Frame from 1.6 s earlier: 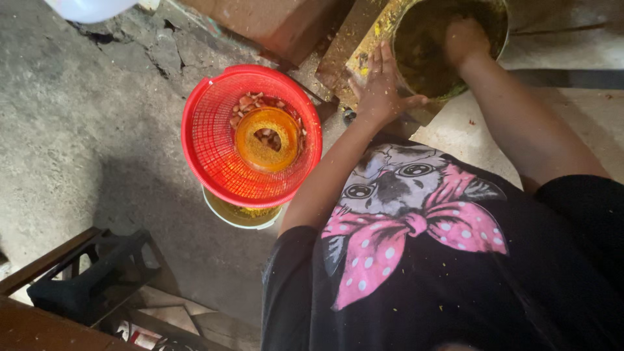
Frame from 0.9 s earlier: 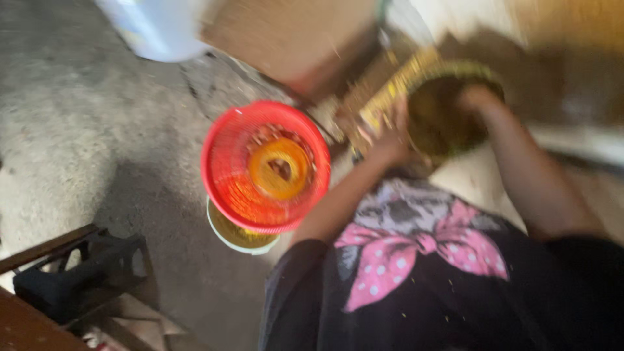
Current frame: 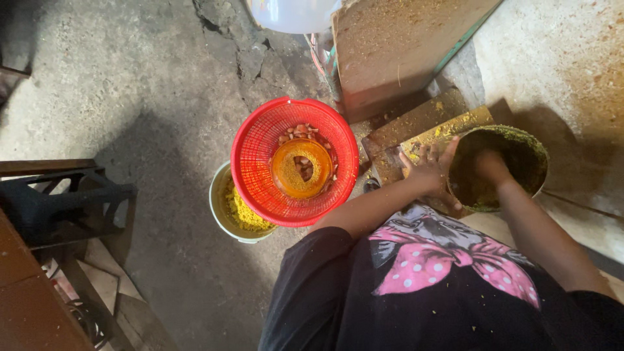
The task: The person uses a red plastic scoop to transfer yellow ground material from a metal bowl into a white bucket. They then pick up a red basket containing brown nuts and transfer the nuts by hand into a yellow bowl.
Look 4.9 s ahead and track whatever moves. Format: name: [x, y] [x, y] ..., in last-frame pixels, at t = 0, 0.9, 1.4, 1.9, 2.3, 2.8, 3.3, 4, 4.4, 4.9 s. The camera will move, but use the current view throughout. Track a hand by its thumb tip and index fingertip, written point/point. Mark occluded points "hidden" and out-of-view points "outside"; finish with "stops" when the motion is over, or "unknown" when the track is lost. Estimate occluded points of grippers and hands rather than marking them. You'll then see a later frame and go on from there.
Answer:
red plastic scoop: hidden [476, 153] [527, 145] [533, 143] [534, 144] [534, 140] [457, 119] [401, 119] [404, 119] [388, 123]
left hand: [457, 211]/[453, 136] [433, 154]/[399, 120] [334, 147]/[319, 143] [332, 189]/[312, 169] [325, 187]/[311, 172] [329, 172]/[309, 162] [335, 151]/[322, 139] [310, 149]/[301, 140] stops
right hand: [465, 153]/[465, 155] [487, 167]/[479, 168] [520, 151]/[523, 158] [526, 136]/[529, 150] [528, 134]/[527, 142] [528, 132]/[522, 137] [456, 129]/[457, 136] [403, 128]/[403, 133] [406, 128]/[407, 133] [391, 132]/[396, 138]

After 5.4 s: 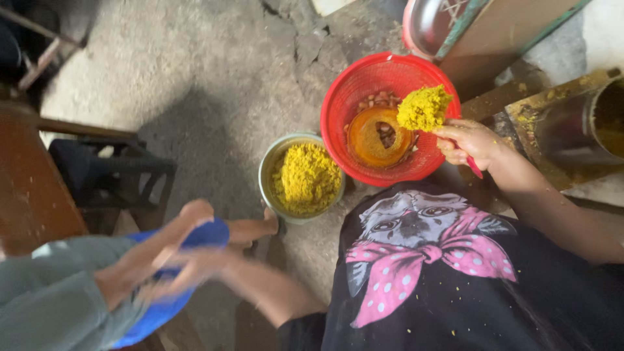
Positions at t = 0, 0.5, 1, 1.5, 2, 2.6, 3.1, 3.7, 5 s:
red plastic scoop: [434, 119] [458, 129] [462, 124] [459, 130] [410, 127] [386, 110] hidden hidden hidden
left hand: [237, 177]/[223, 178] [212, 142]/[190, 151] [187, 152]/[156, 171] [304, 147]/[265, 150] [299, 168]/[265, 173] [295, 169]/[264, 177] [462, 117]/[440, 79] [586, 157]/[600, 96] [580, 154]/[592, 90]
right hand: [437, 131]/[446, 139] [459, 142]/[463, 151] [462, 136]/[463, 142] [459, 145]/[462, 154] [421, 139]/[430, 142] [394, 126]/[386, 115] outside outside [560, 167]/[554, 168]

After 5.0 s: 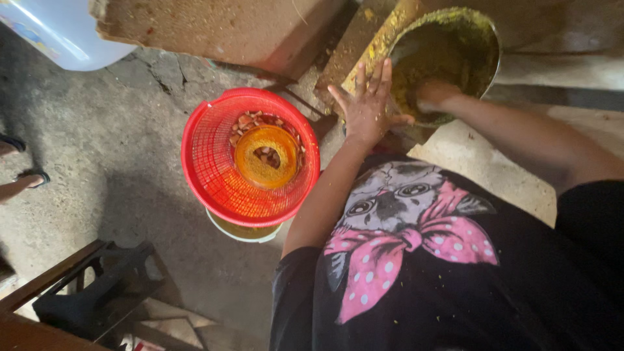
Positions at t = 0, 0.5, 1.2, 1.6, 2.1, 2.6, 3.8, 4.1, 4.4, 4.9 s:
red plastic scoop: hidden [412, 82] [455, 49] [386, 68] [220, 210] [215, 193] [506, 60] [492, 74] [479, 68] [460, 60]
left hand: [412, 125]/[386, 62] [410, 119]/[377, 60] [402, 113]/[372, 71] [330, 115]/[294, 87] [208, 235]/[195, 241] [220, 226]/[207, 231] [439, 121]/[391, 51] [439, 120]/[390, 48] [438, 119]/[389, 47] [434, 121]/[388, 48]
right hand: [424, 107]/[422, 105] [426, 92]/[417, 75] [477, 48]/[479, 47] [415, 68]/[424, 72] [230, 198]/[235, 189] [241, 197]/[220, 184] [464, 73]/[463, 63] [442, 92]/[444, 86] [402, 99]/[405, 100] [391, 87]/[396, 91]

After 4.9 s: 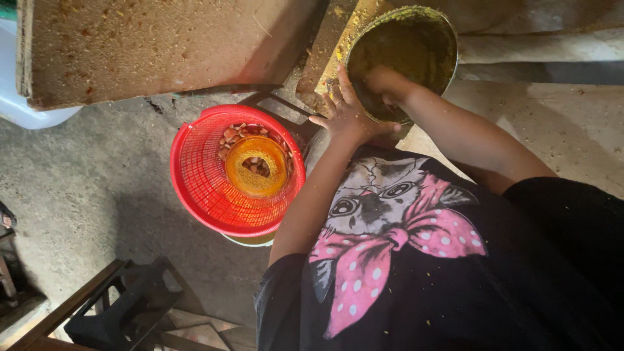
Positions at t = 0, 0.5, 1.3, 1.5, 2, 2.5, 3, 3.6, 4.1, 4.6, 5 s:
red plastic scoop: [424, 47] [402, 42] [407, 80] [404, 81] [397, 85] [404, 68] [348, 131] [195, 270] [296, 140] [506, 84] [408, 40]
left hand: [398, 131]/[338, 66] [402, 127]/[339, 61] [401, 130]/[337, 66] [402, 132]/[338, 67] [394, 128]/[328, 67] [356, 137]/[288, 114] [301, 153]/[253, 149] [223, 294]/[221, 287] [236, 217]/[233, 208] [289, 133]/[273, 121] [414, 116]/[352, 61]
right hand: [361, 85]/[367, 88] [394, 50]/[402, 62] [382, 68]/[390, 67] [375, 73]/[382, 68] [372, 81]/[376, 73] [416, 93]/[414, 88] [370, 151]/[374, 146] [226, 261]/[192, 256] [310, 148]/[309, 147] [504, 65]/[503, 48] [434, 49]/[425, 41]

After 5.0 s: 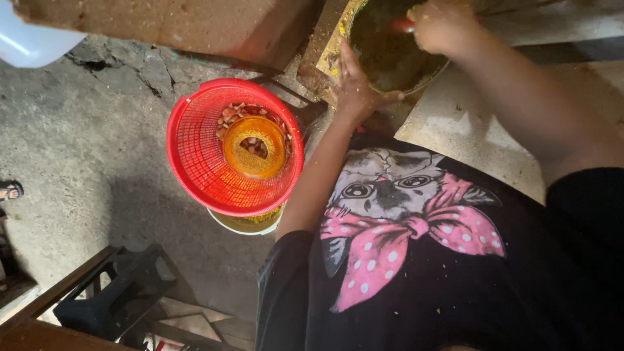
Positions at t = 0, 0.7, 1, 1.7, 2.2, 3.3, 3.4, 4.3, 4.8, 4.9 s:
red plastic scoop: [400, 25] hidden hidden hidden hidden hidden hidden [382, 46] [387, 59] [388, 59]
left hand: [401, 98]/[340, 39] [402, 103]/[345, 44] [402, 110]/[346, 43] [400, 111]/[344, 44] [405, 107]/[346, 43] [404, 103]/[345, 39] [404, 103]/[344, 40] [399, 103]/[345, 42] [404, 104]/[347, 43] [407, 100]/[345, 42]
right hand: [424, 35]/[416, 28] [402, 58]/[404, 56] [387, 63]/[388, 59] [412, 52]/[405, 43] [417, 37]/[417, 34] [381, 79]/[375, 76] [381, 76]/[374, 73] [379, 37]/[379, 43] [386, 38]/[388, 42] [388, 42]/[391, 46]

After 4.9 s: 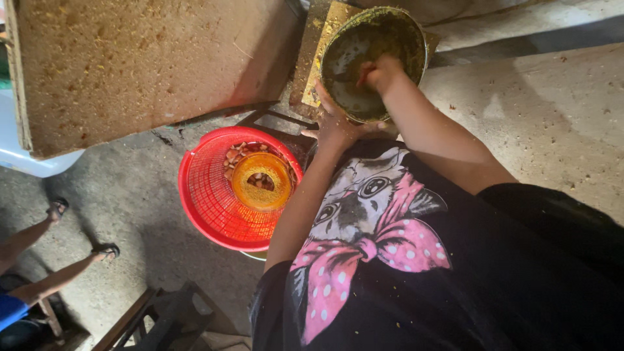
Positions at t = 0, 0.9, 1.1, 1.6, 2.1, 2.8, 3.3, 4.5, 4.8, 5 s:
red plastic scoop: [365, 73] hidden hidden [347, 79] [373, 83] [239, 252] [226, 232] [354, 78] [354, 78] [336, 92]
orange ring-shaped plastic lid: [260, 181] [260, 181] [260, 181] [260, 181] [260, 181] [260, 181] [260, 181] [235, 186] [239, 187] [244, 198]
left hand: [383, 125]/[311, 82] [387, 131]/[315, 84] [385, 131]/[312, 87] [341, 159]/[267, 140] [274, 223]/[241, 238] [271, 282]/[259, 307] [262, 275]/[247, 291] [254, 204]/[246, 206] [261, 201]/[255, 205] [265, 201]/[255, 204]
right hand: [360, 57]/[365, 59] [348, 89]/[352, 78] [348, 91]/[350, 78] [360, 101]/[353, 84] [381, 109]/[378, 101] [257, 248]/[242, 242] [243, 232]/[238, 225] [389, 102]/[382, 84] [384, 96]/[383, 77] [359, 116]/[359, 89]

